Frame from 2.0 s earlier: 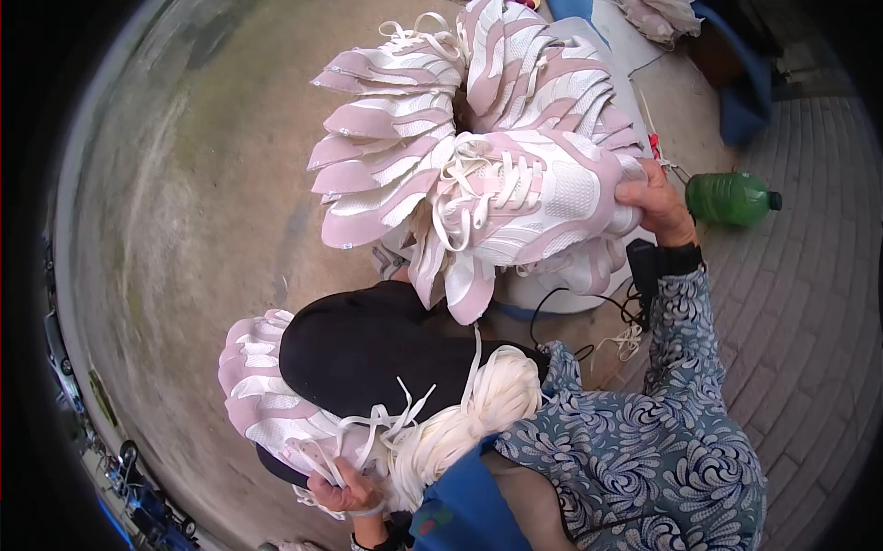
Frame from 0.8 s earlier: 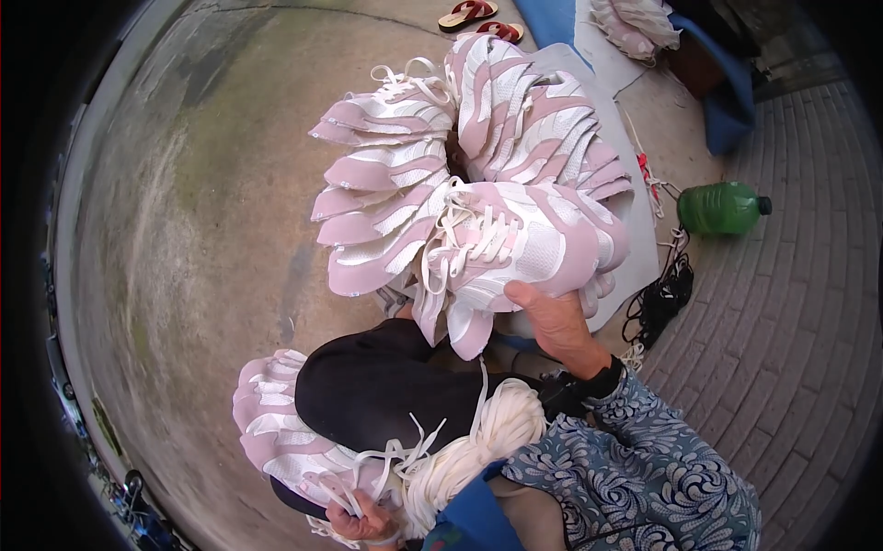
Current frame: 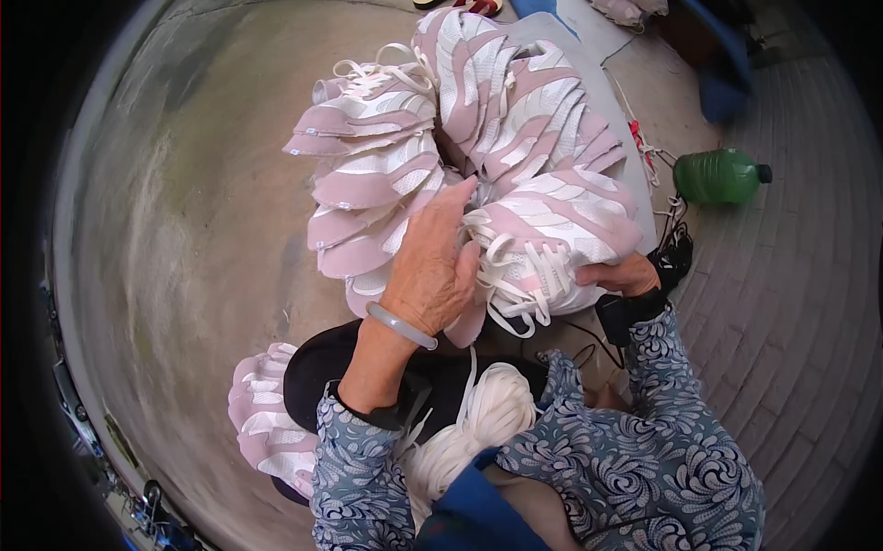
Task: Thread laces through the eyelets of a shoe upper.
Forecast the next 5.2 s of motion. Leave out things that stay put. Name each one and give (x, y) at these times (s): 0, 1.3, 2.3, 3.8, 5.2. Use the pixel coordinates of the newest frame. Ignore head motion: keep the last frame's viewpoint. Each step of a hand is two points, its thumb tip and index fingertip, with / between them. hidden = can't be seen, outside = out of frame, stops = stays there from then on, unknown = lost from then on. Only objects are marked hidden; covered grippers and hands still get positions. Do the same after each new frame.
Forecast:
laced pink and white shoe upper: (541, 255) (532, 226) stops
left hand: (473, 259)/(472, 196) (465, 218)/(452, 221) (467, 247)/(458, 256) (501, 244)/(495, 252) (506, 238)/(522, 246)
right hand: (580, 275)/(563, 217) (563, 163)/(538, 160) (577, 186)/(546, 177) (582, 190)/(549, 180) (577, 185)/(546, 175)

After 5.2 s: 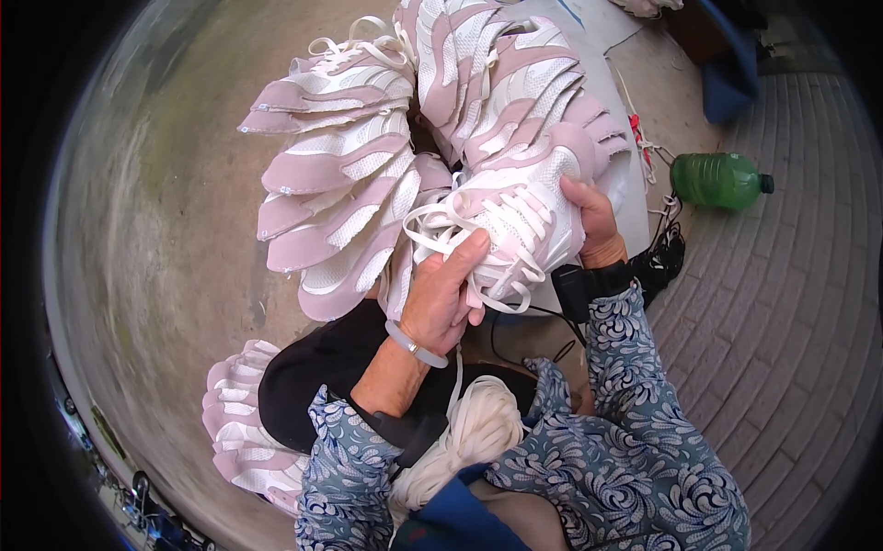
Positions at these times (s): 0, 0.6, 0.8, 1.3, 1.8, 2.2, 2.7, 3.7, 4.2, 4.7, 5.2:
laced pink and white shoe upper: (513, 227) (514, 226) (515, 223) (514, 219) (454, 309) stops
unlaced pink and white shoe upper: (258, 457) (258, 457) (258, 457) (258, 457) (258, 457) (258, 457) (286, 442) (290, 490) stops
flat white shoelace: hidden hidden hidden hidden hidden (326, 489) (325, 470) (311, 519) (308, 524) outside outside
left hand: (480, 236)/(499, 245) (473, 226)/(489, 233) (477, 230)/(490, 236) (441, 222)/(458, 237) (352, 434)/(359, 415) (300, 494)/(266, 486) (354, 457)/(285, 455) (313, 523)/(323, 508) (284, 550)/outside outside outside
right hand: (565, 178)/(531, 165) (563, 182)/(537, 170) (564, 181)/(536, 166) (570, 192)/(555, 177) (595, 228)/(578, 222) (341, 475)/(317, 455) (344, 457)/(308, 431) (324, 489)/(296, 476) (352, 466)/(340, 448) (333, 500)/(311, 494) (272, 494)/(282, 489)

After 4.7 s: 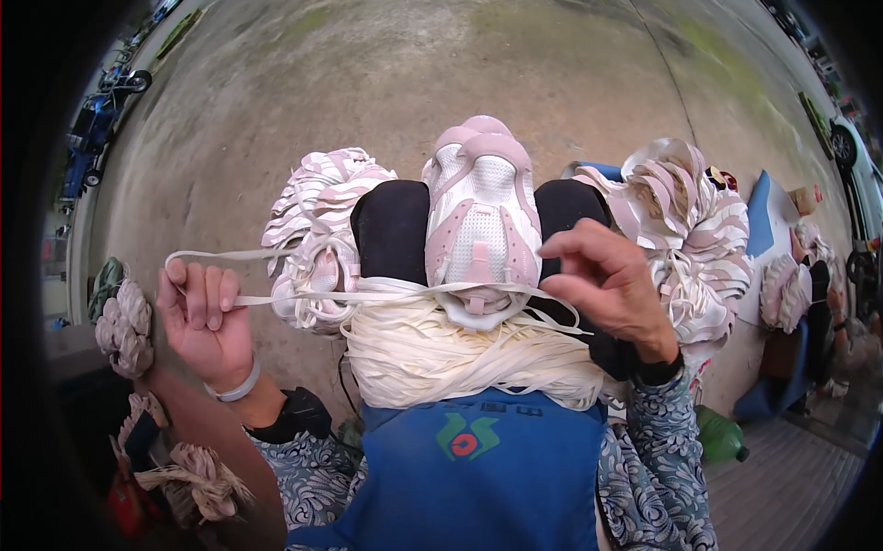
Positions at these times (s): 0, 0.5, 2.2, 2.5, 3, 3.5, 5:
flat white shoelace: (393, 292) (449, 224) (506, 319) (501, 318) (501, 319) (502, 317) (465, 320)
left hand: (164, 270)/(178, 279) (181, 276)/(200, 277) (360, 303)/(363, 304) (356, 298)/(354, 279) (347, 300)/(347, 290) (338, 302)/(336, 297) (318, 266)/(326, 240)
right hand: (554, 280)/(552, 253) (613, 207)/(606, 218) (612, 291)/(600, 281) (572, 328)/(553, 322) (622, 266)/(618, 258) (612, 294)/(605, 278) (566, 242)/(557, 219)

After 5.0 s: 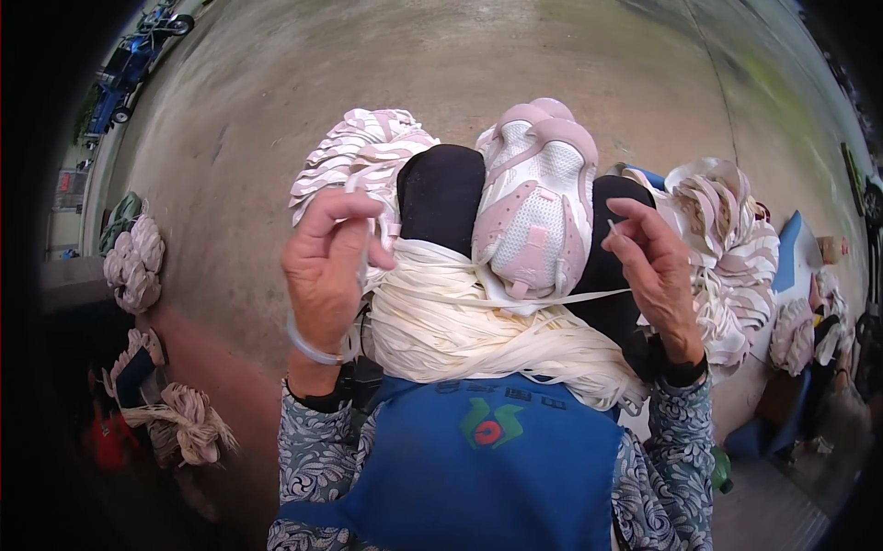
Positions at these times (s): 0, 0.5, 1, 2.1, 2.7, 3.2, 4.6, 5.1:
flat white shoelace: (510, 303) (427, 218) (545, 300) stops
left hand: (357, 223)/(371, 196) (526, 260)/(508, 197) (520, 248)/(491, 178) (441, 183)/(456, 168) (497, 207)/(507, 197) (520, 202)/(513, 197) (536, 200)/(535, 185) (543, 202)/(542, 190)
right hand: (615, 239)/(610, 214) (552, 254)/(581, 207) (580, 168)/(600, 145) (599, 218)/(598, 197) (621, 240)/(619, 212) (586, 221)/(577, 214) (572, 210)/(575, 206) (573, 210)/(575, 207)

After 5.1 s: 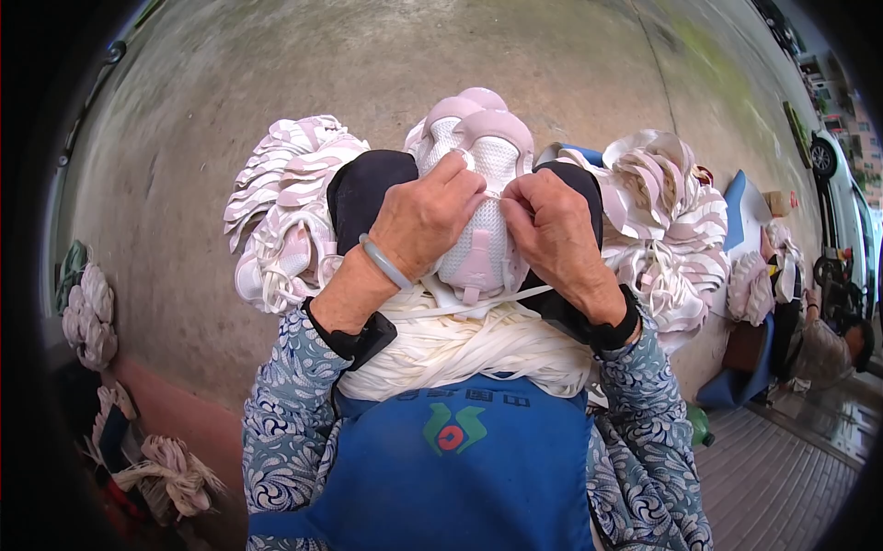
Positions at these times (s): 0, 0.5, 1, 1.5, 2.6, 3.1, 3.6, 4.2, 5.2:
unlaced pink and white shoe upper: (487, 204) (487, 204) (483, 204) (481, 206) (480, 204) (473, 193) stops
flat white shoelace: (497, 300) (497, 300) (497, 301) (473, 193) (487, 195) (546, 231) (564, 275) (479, 279) (496, 294)
left hand: (479, 200)/(477, 188) (479, 200)/(476, 188) (466, 208)/(461, 189) (465, 204)/(461, 184) (464, 192)/(460, 185) (419, 196)/(411, 196) (346, 178)/(361, 153) (482, 345)/(497, 332) (483, 342)/(486, 327)
right hand: (512, 205)/(513, 201) (505, 202)/(511, 197) (509, 203)/(510, 195) (491, 198)/(489, 185) (512, 242)/(517, 195) (448, 213)/(447, 199) (423, 271)/(426, 278) (501, 262)/(463, 253) (516, 274)/(487, 259)

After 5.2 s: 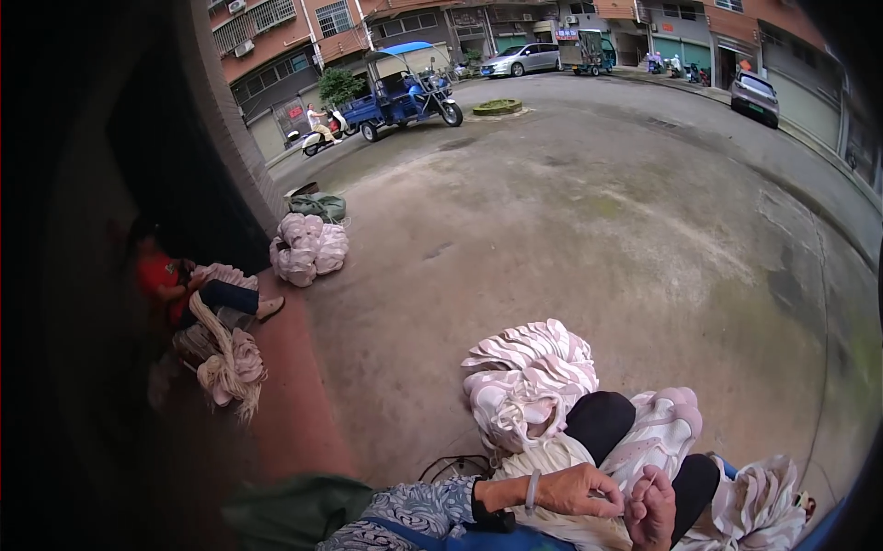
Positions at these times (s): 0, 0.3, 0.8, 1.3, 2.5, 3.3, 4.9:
flat white shoelace: (635, 493) (625, 491) (620, 492) (625, 495) (619, 490) (611, 490) (611, 487)
left hand: (610, 513)/(613, 510) (609, 512)/(612, 508) (616, 480)/(619, 480) (615, 498)/(621, 494) (620, 490)/(615, 486) (620, 455)/(620, 448) unknown
right hand: (652, 487)/(643, 474) (634, 490)/(631, 472) (636, 490)/(627, 487) (638, 491)/(631, 477) (633, 483)/(622, 477) (640, 477)/(629, 475) (649, 471)/(644, 462)

